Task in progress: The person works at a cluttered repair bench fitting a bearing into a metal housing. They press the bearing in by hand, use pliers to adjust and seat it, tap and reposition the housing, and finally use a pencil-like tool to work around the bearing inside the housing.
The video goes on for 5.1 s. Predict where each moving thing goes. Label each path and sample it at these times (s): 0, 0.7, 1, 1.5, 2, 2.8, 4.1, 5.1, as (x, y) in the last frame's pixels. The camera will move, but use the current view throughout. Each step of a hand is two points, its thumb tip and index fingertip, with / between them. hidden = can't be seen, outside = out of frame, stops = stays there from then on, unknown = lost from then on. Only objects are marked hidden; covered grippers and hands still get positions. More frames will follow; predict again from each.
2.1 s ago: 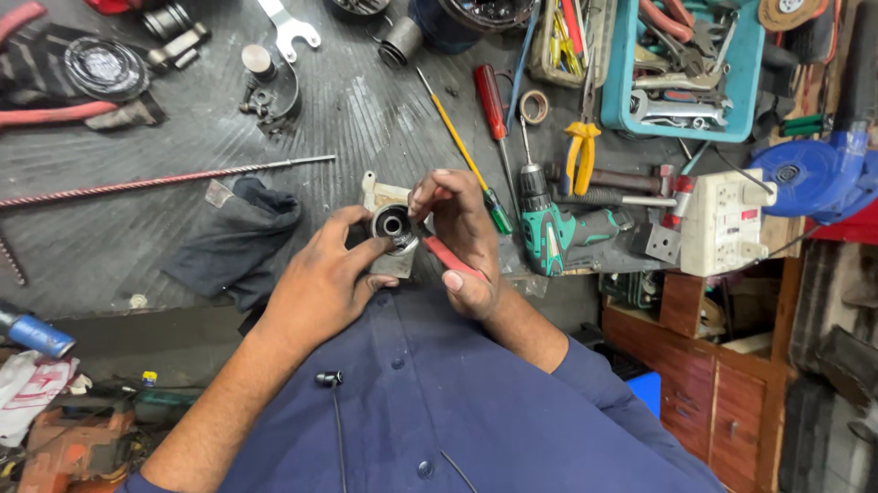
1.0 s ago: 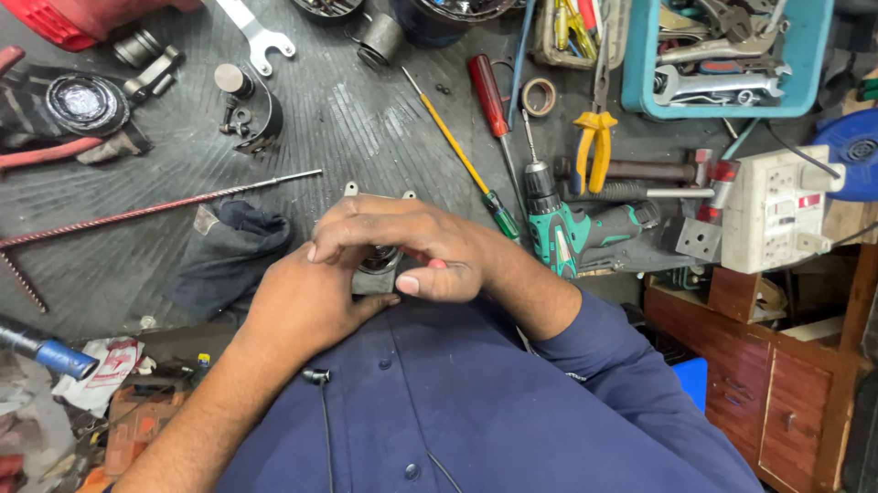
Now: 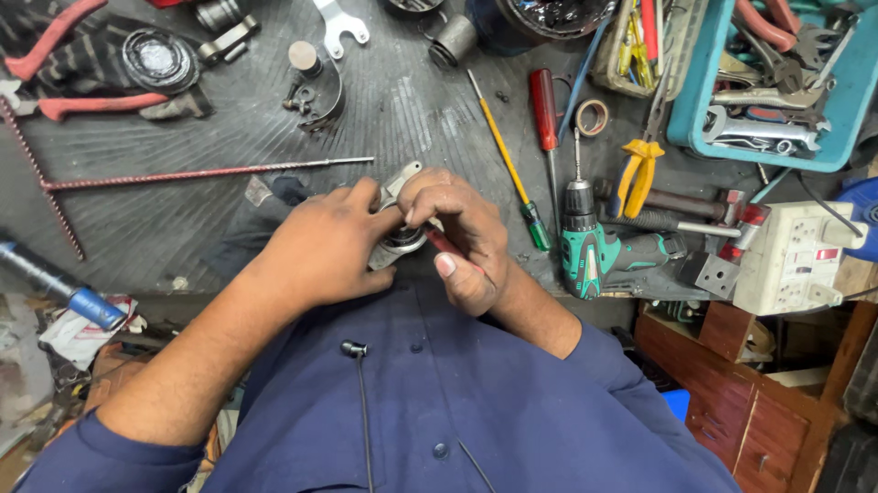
red-handled circlip pliers: (435, 238) (434, 233) (434, 234) (433, 230) (431, 226) (420, 206) (437, 231) (425, 226)
dark grey rag: (258, 226) (258, 226) (258, 226) (258, 226) (258, 226) (258, 226) (294, 213) (289, 237)
left hand: (386, 276)/(395, 218) (395, 265)/(397, 219) (399, 264)/(397, 222) (404, 266)/(399, 220) (402, 261)/(394, 228) (399, 243)/(395, 225) (307, 249)/(303, 212) (278, 239)/(287, 225)
right hand: (438, 259)/(416, 217) (432, 256)/(412, 221) (432, 261)/(412, 225) (431, 254)/(411, 220) (431, 251)/(410, 216) (393, 238)/(381, 194) (435, 286)/(416, 166) (452, 326)/(443, 173)

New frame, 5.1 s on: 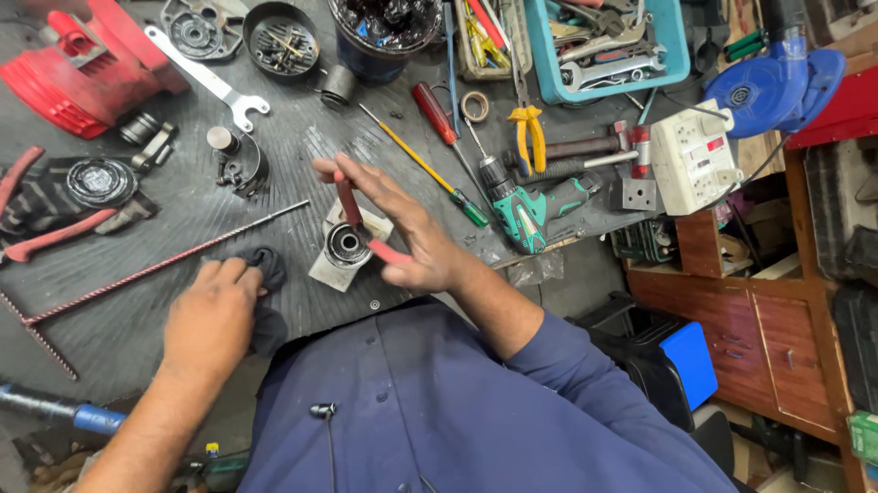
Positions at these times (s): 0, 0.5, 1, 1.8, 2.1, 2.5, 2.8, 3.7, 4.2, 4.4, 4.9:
small translucent yellow screwdriver: hidden hidden hidden (514, 45) (456, 168) (293, 280) (286, 298) (502, 53) (482, 40) stops
left hand: (248, 295)/(253, 281) (314, 305)/(307, 269) (276, 266)/(270, 232) (221, 300)/(220, 275) (301, 313)/(284, 260) (306, 293)/(283, 246) (295, 310)/(294, 277) (399, 309)/(350, 196) (335, 304)/(270, 235) (303, 290)/(251, 241) (298, 265)/(273, 235)
right hand: (392, 275)/(345, 166) (482, 45)/(486, 25) (485, 35)/(489, 25) (520, 12)/(530, 29) (459, 193)/(463, 186) (347, 301)/(439, 185) (397, 310)/(467, 182) (520, 80)/(523, 63) (484, 23)/(485, 15) outside (507, 13)/outside

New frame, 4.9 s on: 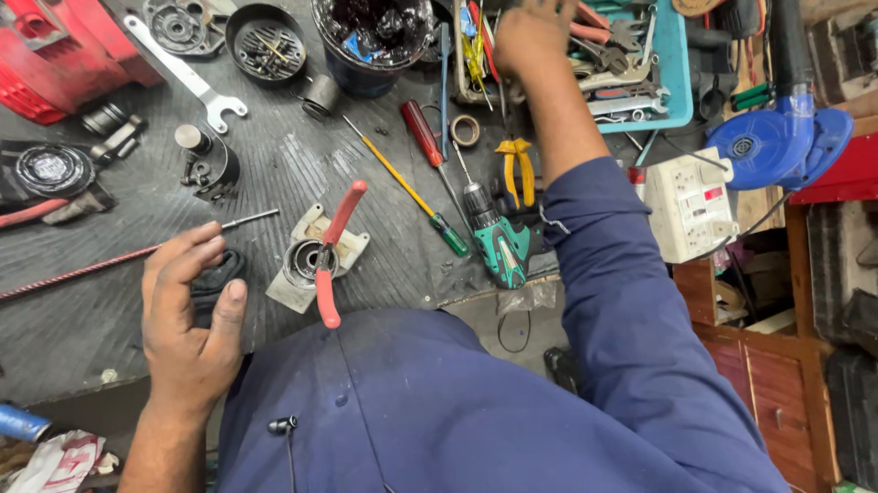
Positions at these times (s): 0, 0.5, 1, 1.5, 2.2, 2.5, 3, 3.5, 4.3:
small dark grey-green screwdriver: hidden hidden (502, 26) (514, 38) (534, 23) (495, 85) (211, 301) (246, 316) (253, 332)
left hand: (240, 283)/(215, 249) (187, 303)/(184, 280) (210, 296)/(220, 278) (193, 297)/(206, 280) (196, 315)/(216, 291) (217, 302)/(223, 285) (250, 315)/(192, 256) (249, 330)/(245, 299) (261, 338)/(262, 316)
right hand: (509, 40)/(513, 21) (509, 51)/(506, 39) (488, 49)/(501, 36) (537, 18)/(533, 13) (531, 38)/(532, 2) (490, 105)/(503, 66) (330, 357)/(377, 182) (314, 311)/(342, 173) (319, 314)/(331, 202)

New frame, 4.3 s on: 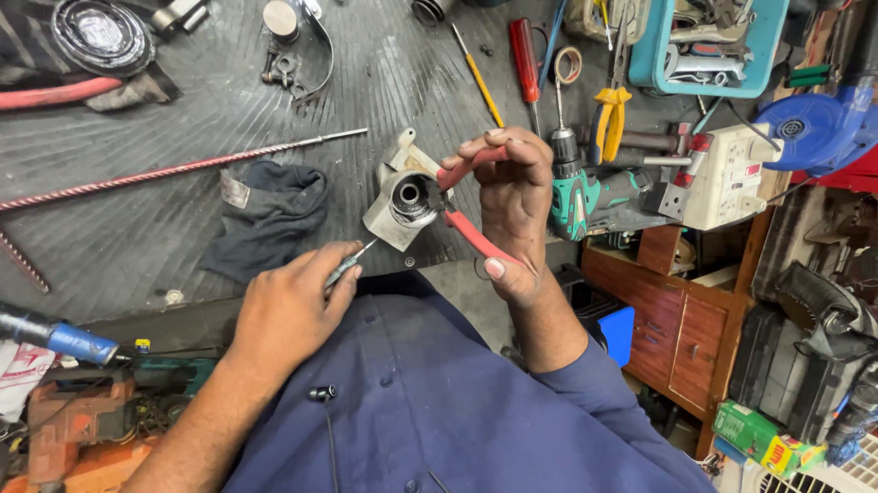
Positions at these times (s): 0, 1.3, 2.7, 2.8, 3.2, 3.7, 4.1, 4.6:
red-handled circlip pliers: (454, 199) (448, 178) (445, 167) (451, 173) stops
small dark grey-green screwdriver: (347, 264) (369, 251) (362, 236) (364, 242) (373, 240) stops
left hand: (357, 271)/(355, 248) (384, 253)/(374, 233) (376, 232)/(362, 218) (377, 238)/(360, 225) (385, 244)/(368, 224) (386, 240)/(369, 222) (388, 240)/(369, 223) (391, 236)/(376, 222)
right hand: (488, 269)/(509, 147) (503, 198)/(438, 145) (491, 191)/(432, 160) (491, 203)/(440, 174) (499, 198)/(453, 179) (490, 193)/(403, 144) (491, 195)/(403, 155) (492, 194)/(429, 180)

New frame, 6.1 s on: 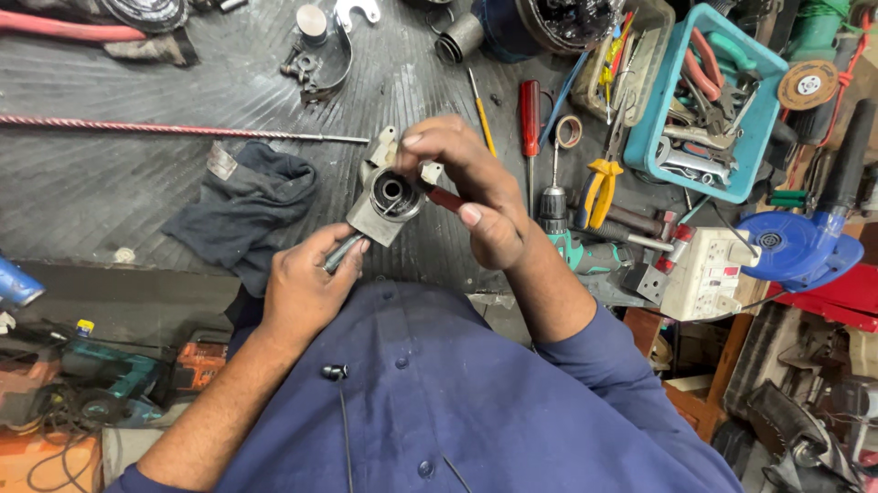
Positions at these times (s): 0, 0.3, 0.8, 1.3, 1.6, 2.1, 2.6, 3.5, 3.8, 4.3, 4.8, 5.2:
red-handled circlip pliers: (434, 192) (441, 193) (439, 187) (441, 188) (442, 192) (443, 197) (445, 208) (443, 207) (440, 200) (441, 201) (443, 208) (437, 201)
small dark grey-green screwdriver: (346, 248) (349, 248) (345, 244) (347, 242) (366, 246) (364, 248) (371, 243) (368, 241) (368, 235) (360, 225) (370, 212) (374, 202)
left hand: (361, 246)/(356, 230) (366, 247)/(362, 231) (367, 235)/(369, 249) (361, 242)/(348, 233) (376, 254)/(360, 268) (377, 253)/(367, 247) (377, 255)/(359, 246) (372, 245)/(372, 246) (372, 239)/(365, 238) (363, 235)/(344, 235) (368, 232)/(353, 234) (370, 225)/(356, 223)
right hand: (466, 212)/(410, 151) (471, 208)/(417, 167) (468, 189)/(415, 159) (471, 192)/(416, 160) (472, 200)/(419, 169) (472, 213)/(417, 177) (471, 229)/(421, 192) (469, 229)/(419, 193) (468, 219)/(412, 167) (465, 216)/(419, 158) (471, 232)/(436, 182) (463, 221)/(429, 147)

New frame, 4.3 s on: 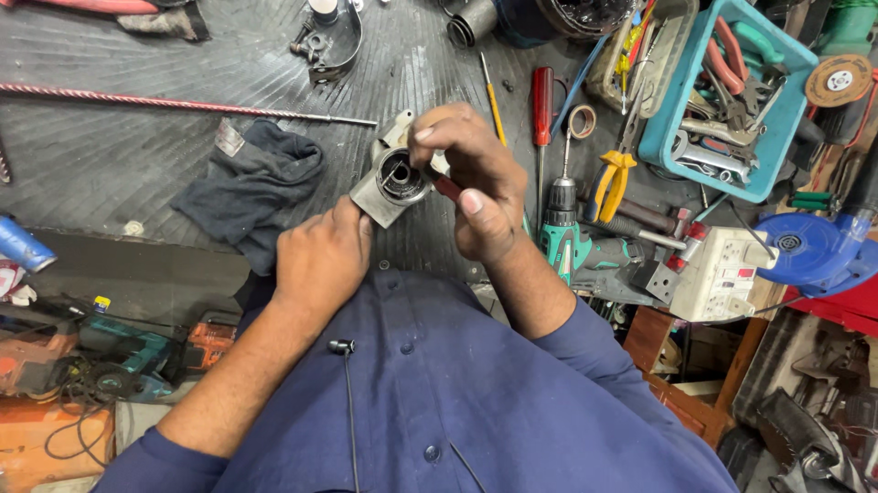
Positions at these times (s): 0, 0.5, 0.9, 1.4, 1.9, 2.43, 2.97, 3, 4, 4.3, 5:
red-handled circlip pliers: (444, 183) (446, 191) (440, 184) (449, 188) (447, 175) (554, 262) (204, 171) (195, 170) (198, 161) stops
long yellow screwdriver with green handle: (501, 133) (501, 133) (501, 133) (501, 133) (501, 133) (501, 133) (503, 157) (499, 159) (287, 242) (315, 229) (312, 223)
small dark grey-green screwdriver: (365, 208) (376, 196) (380, 185) (369, 199) (285, 204) (249, 118) stops
left hand: (368, 219)/(349, 218) (374, 216)/(358, 217) (376, 209)/(361, 206) (369, 215)/(346, 213) (268, 219)/(246, 206) (303, 225)/(309, 204) (219, 214)/(216, 119) (216, 207)/(215, 116) (247, 291)/(248, 270) (294, 265)/(290, 252) (289, 250)/(282, 242)
right hand: (467, 198)/(423, 138) (472, 214)/(440, 163) (464, 203)/(434, 126) (468, 216)/(445, 128) (480, 235)/(460, 155) (582, 294)/(647, 267) (496, 211)/(524, 188) (494, 211)/(519, 191) (381, 249)/(429, 130) (370, 230)/(401, 108) (364, 223)/(392, 136)

